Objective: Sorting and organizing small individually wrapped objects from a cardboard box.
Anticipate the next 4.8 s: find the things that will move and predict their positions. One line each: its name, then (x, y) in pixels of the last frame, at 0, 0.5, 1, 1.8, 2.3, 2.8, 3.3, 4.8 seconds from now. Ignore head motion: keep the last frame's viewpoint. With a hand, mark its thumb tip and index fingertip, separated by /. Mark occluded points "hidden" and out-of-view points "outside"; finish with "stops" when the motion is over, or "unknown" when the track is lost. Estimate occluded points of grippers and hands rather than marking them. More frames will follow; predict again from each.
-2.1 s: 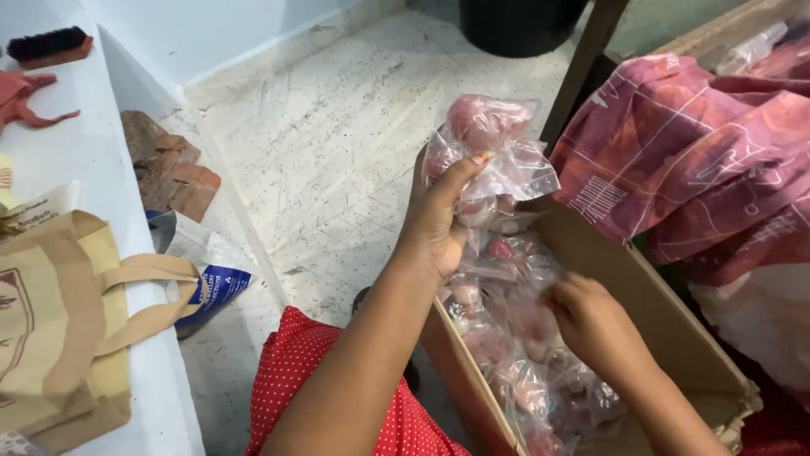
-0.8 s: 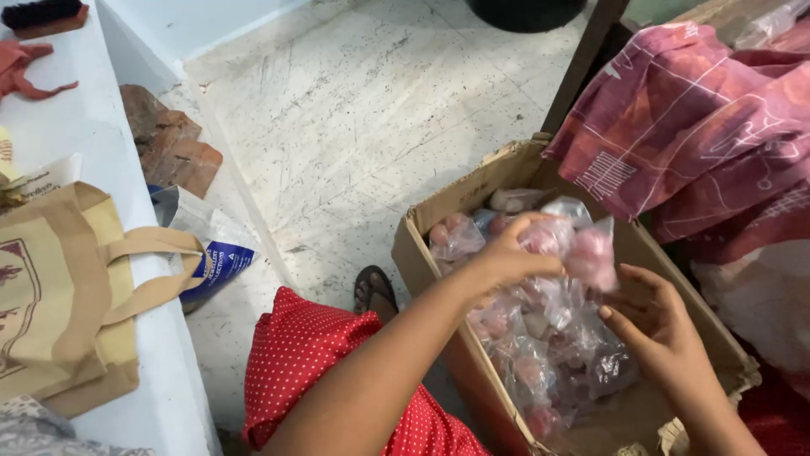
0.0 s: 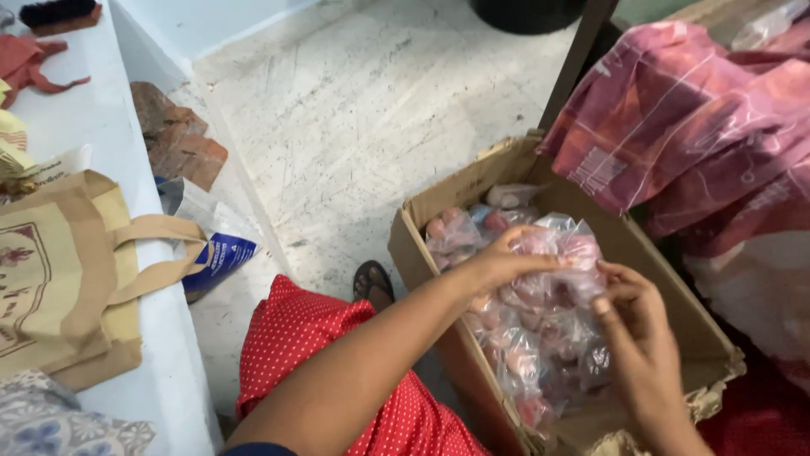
bunch of clear packets with pink items: (554, 262) (535, 216) (492, 160) (512, 182) (537, 241) (557, 307) (577, 322) (514, 214)
small clear packet with pink item: (582, 263) (613, 295) (544, 286) hidden hidden hidden hidden hidden
left hand: (558, 270)/(540, 235) (538, 204)/(522, 176) (484, 136)/(488, 124) (517, 153)/(497, 140) (564, 233)/(543, 214) (585, 315)/(582, 280) (575, 329)/(607, 295) (529, 200)/(521, 182)
right hand: (600, 302)/(600, 292) (644, 316)/(638, 312) (560, 288)/(567, 281) (475, 297)/(483, 260) (564, 295)/(568, 267) (602, 309)/(597, 270) (628, 306)/(622, 290) (549, 334)/(549, 312)

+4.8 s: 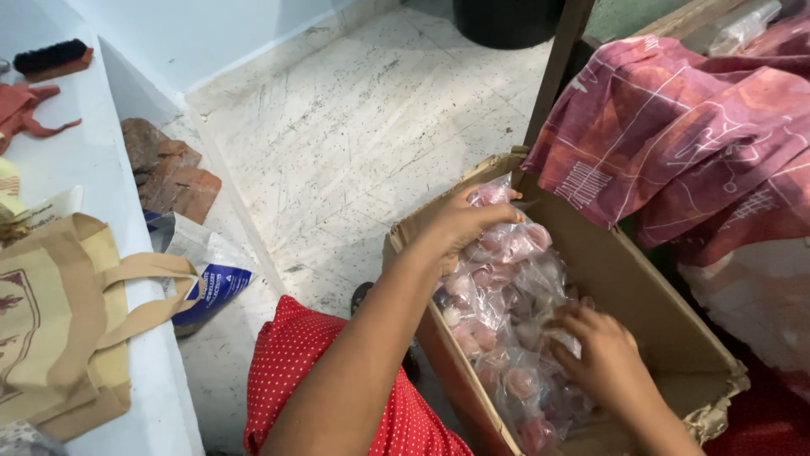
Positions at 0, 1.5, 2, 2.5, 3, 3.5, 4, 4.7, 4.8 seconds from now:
bunch of clear packets with pink items: (504, 231) (556, 323) (538, 309) (510, 304) (514, 302) (517, 303) stops
small clear packet with dark item: hidden hidden (558, 356) (569, 389) (539, 415) (522, 384) (520, 391) (535, 381) (536, 382)
left hand: (516, 216)/(509, 197) (574, 343)/(587, 312) (533, 338)/(548, 311) (497, 339)/(491, 315) (499, 335)/(497, 307) (496, 337)/(490, 311) stops
right hand: (546, 349)/(545, 326) (578, 322)/(566, 307) (569, 344)/(578, 336) (589, 387)/(596, 375) (554, 419)/(545, 403) (544, 392)/(529, 366) (536, 405)/(523, 383) (556, 386)/(541, 367) (559, 387)/(543, 368)

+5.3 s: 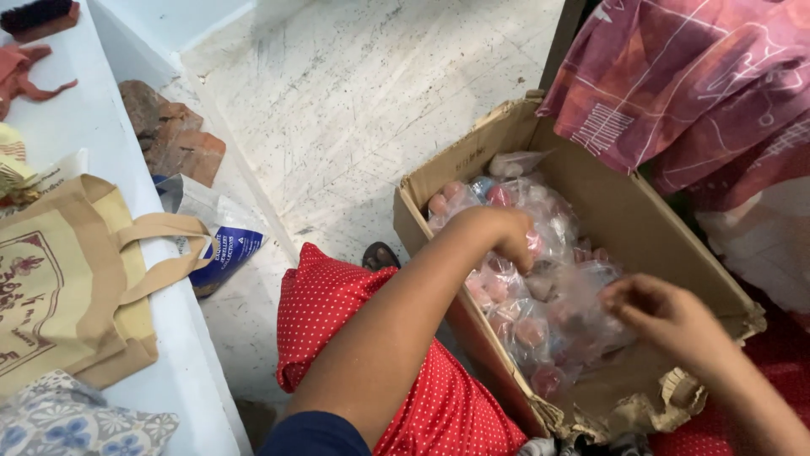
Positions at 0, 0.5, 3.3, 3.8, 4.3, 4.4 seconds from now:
bunch of clear packets with pink items: (532, 243) (537, 239) (591, 303) (577, 313) stops
left hand: (520, 275)/(517, 247) (533, 277)/(526, 228) (568, 307)/(575, 275) (530, 287)/(542, 258) (658, 298)/(653, 225) (667, 287)/(654, 213)
right hand: (611, 313)/(605, 307) (554, 334)/(546, 324) unknown

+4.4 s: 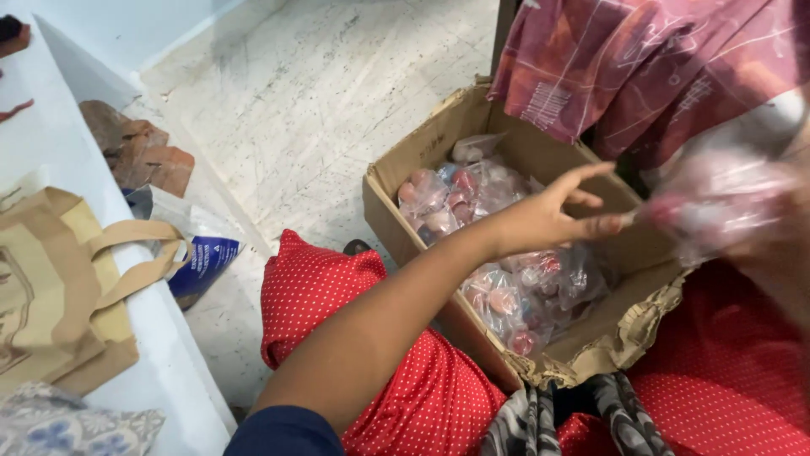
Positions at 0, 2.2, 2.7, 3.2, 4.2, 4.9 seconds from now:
bunch of clear packets with red items: (715, 205) (563, 286) (570, 269) stops
bunch of clear packets with pale items: hidden hidden hidden hidden (538, 226) (549, 211)
clear zip packets with light pink items: hidden hidden hidden hidden (596, 257) (638, 265)
small clear packet with bluish items: hidden hidden hidden hidden (658, 227) (683, 243)
left hand: (616, 225)/(604, 167) (533, 325)/(555, 301) (536, 307)/(551, 287) (627, 257)/(631, 210) (556, 231)/(558, 239) (546, 197)/(539, 223)

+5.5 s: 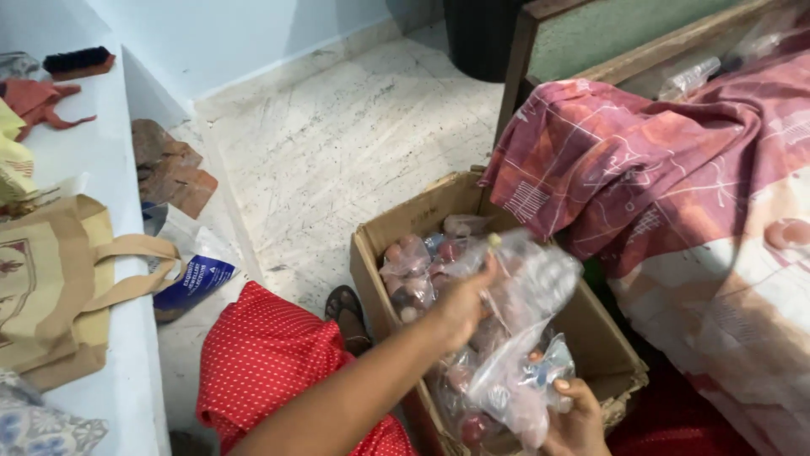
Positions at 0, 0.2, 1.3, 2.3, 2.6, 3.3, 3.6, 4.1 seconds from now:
bunch of clear packets with pale items: (521, 281) (503, 201) (468, 274) (480, 264) stops
clear zip packets with light pink items: (516, 386) (514, 375) (465, 418) (490, 403) (497, 417) (477, 387) (481, 380) (486, 372)
small clear packet with bluish items: (552, 367) (554, 366) (503, 381) (507, 375) (513, 380) (512, 360) (518, 355) (529, 348)
left hand: (500, 270)/(515, 273) (477, 189)/(499, 190) (477, 250)/(477, 234) (376, 146)/(373, 128) (780, 110)/(738, 26) (507, 322)/(491, 301) (513, 331)/(510, 332) (495, 324)/(499, 316)
right hand: (560, 382)/(530, 357) (559, 385)/(525, 356) (510, 399)/(487, 388) (515, 390)/(495, 376) (518, 388)/(497, 371) (516, 374)/(494, 365) (524, 369)/(502, 357) (531, 361)/(506, 352)

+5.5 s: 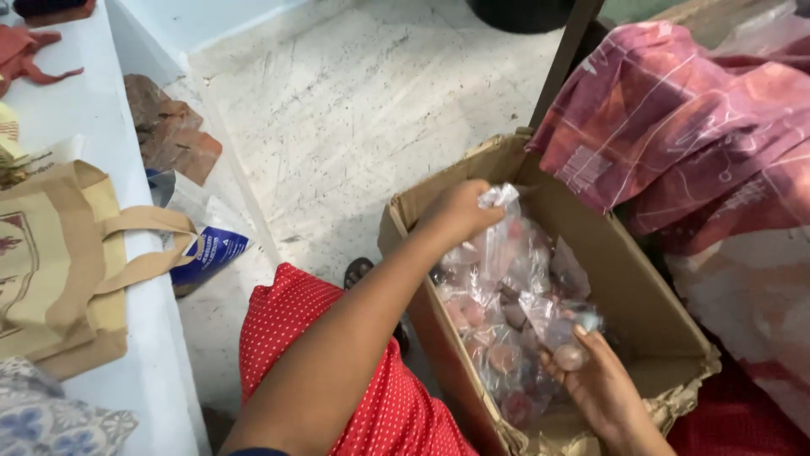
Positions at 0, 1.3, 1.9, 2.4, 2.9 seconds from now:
clear zip packets with light pink items: (504, 241) (502, 262) (511, 279) (523, 302) (508, 252)
small clear packet with bluish items: (562, 329) (539, 343) hidden hidden hidden
clear zip packet with orange and red items: hidden hidden hidden (554, 335) (556, 355)
left hand: (504, 213)/(494, 204) (513, 233)/(502, 221) (530, 258)/(519, 239) (557, 280)/(534, 264) (533, 227)/(511, 224)
right hand: (580, 328)/(561, 319) (523, 367)/(532, 326) (521, 320)/(536, 286) (569, 348)/(569, 343) (616, 369)/(613, 358)

